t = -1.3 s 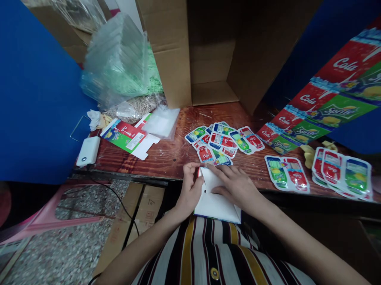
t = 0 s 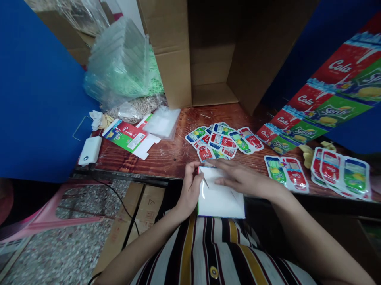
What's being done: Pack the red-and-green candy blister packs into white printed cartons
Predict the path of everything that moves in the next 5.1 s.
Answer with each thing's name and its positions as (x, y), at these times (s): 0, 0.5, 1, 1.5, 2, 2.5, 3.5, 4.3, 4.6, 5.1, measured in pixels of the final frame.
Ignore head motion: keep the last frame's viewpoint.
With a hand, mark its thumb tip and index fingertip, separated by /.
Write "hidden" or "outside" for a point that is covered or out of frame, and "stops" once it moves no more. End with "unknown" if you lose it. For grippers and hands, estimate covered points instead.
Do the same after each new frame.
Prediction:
white printed Cola/Sprite carton: (221, 195) (238, 193) (164, 165) (148, 146) (138, 136) (127, 125) stops
red-and-green candy blister pack: (246, 141) (246, 141) (246, 141) (246, 141) (244, 140) (244, 140) (205, 164) (194, 163) (180, 160) (185, 159)
left hand: (200, 172)/(201, 166) (205, 167)/(205, 156) (144, 121)/(160, 126) (131, 126)/(130, 128) unknown
right hand: (216, 181)/(209, 160) (253, 160)/(241, 152) (191, 186)/(176, 187) (184, 179)/(174, 169) (235, 147)/(239, 139) (246, 148)/(244, 144) (272, 169)/(274, 158) (219, 146)/(223, 130) (227, 143)/(225, 136) (208, 123)/(209, 124)

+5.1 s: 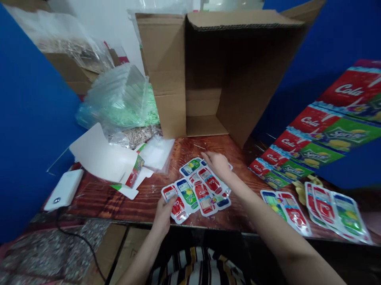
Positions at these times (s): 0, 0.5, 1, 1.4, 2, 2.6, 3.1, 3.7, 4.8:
red-and-green candy blister pack: (285, 211) (285, 211) (285, 211) (275, 206) (259, 208) (236, 204) (234, 208) (232, 208) (230, 209)
small thin stick: (199, 146) hidden hidden hidden hidden (267, 208) (264, 198) (245, 195) hidden
left hand: (179, 195)/(176, 192) (178, 192)/(172, 188) (220, 212)/(221, 203) (255, 213)/(249, 209) (259, 208)/(239, 189) (235, 202)/(231, 198) (232, 206)/(229, 201) (233, 205)/(229, 198) (232, 204)/(227, 196)

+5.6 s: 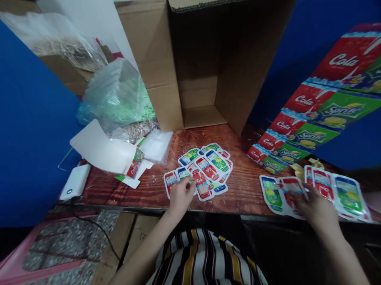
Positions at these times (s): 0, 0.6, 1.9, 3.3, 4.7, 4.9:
red-and-green candy blister pack: (213, 165) (212, 163) (223, 168) (207, 168) (203, 182) (187, 197)
red-and-green candy blister pack: (208, 186) (208, 186) (208, 186) (208, 186) (199, 197) hidden
left hand: (195, 182)/(196, 182) (204, 185)/(192, 181) (214, 168)/(211, 160) (197, 193)/(205, 188) (191, 180)/(196, 181) (185, 196)/(188, 193)
right hand: (288, 189)/(301, 185) (205, 168)/(210, 159) (232, 190)/(226, 168) (213, 173)/(212, 170) (207, 197)/(198, 186) (189, 216)/(182, 201)

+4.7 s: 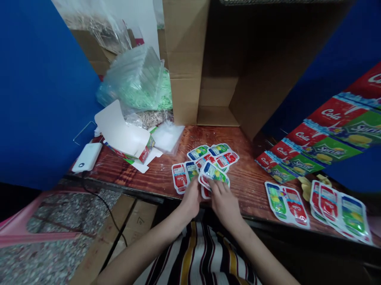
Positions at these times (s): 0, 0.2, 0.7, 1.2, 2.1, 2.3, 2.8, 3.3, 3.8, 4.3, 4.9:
red-and-green candy blister pack: (186, 176) (186, 176) (186, 176) (186, 176) (186, 176) (186, 176) (186, 177) (203, 171) (222, 155) (219, 158) (185, 171)
red-and-green candy blister pack: (213, 177) (196, 189) (188, 182) (168, 178) hidden hidden hidden hidden hidden hidden hidden
red-and-green candy blister pack: (201, 156) (201, 156) (201, 156) (202, 155) (177, 173) (172, 174) (150, 171) (155, 175) (169, 177) (182, 173) hidden
red-and-green candy blister pack: (223, 154) (223, 154) (223, 154) (223, 154) (223, 154) (223, 154) (223, 154) (223, 154) (213, 159) (213, 156) hidden
left hand: (202, 174)/(206, 175) (194, 187)/(197, 186) (182, 185)/(182, 178) (165, 182)/(167, 175) (170, 172)/(176, 170) (168, 172)/(173, 170) (147, 171)/(146, 167) (152, 175)/(152, 170) (167, 175)/(167, 173) (181, 171)/(179, 168) (178, 157)/(182, 165)
right hand: (215, 192)/(207, 181) (195, 206)/(190, 192) (216, 171)/(211, 160) (209, 161)/(203, 155) (185, 179)/(174, 169) (175, 192)/(166, 180) (190, 172)/(193, 159) (204, 165)/(205, 163) (219, 151)/(221, 148) (215, 155)/(218, 151) (184, 169)/(185, 162)

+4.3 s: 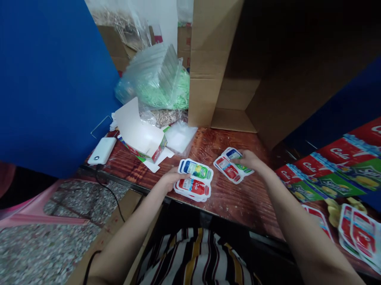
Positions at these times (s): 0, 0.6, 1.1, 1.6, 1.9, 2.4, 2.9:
red-and-green candy blister pack: (233, 165) (198, 177) (182, 168) stops
left hand: (194, 176)/(191, 172) (191, 161)/(194, 169) (179, 170)/(177, 165) (174, 165)/(165, 155) (172, 165)/(165, 155) (176, 165)/(168, 157) (207, 192)/(204, 188)
right hand: (230, 162)/(233, 158) (197, 174)/(198, 167) (187, 171)/(194, 153) (209, 179)/(208, 172) (204, 180)/(202, 175) stops

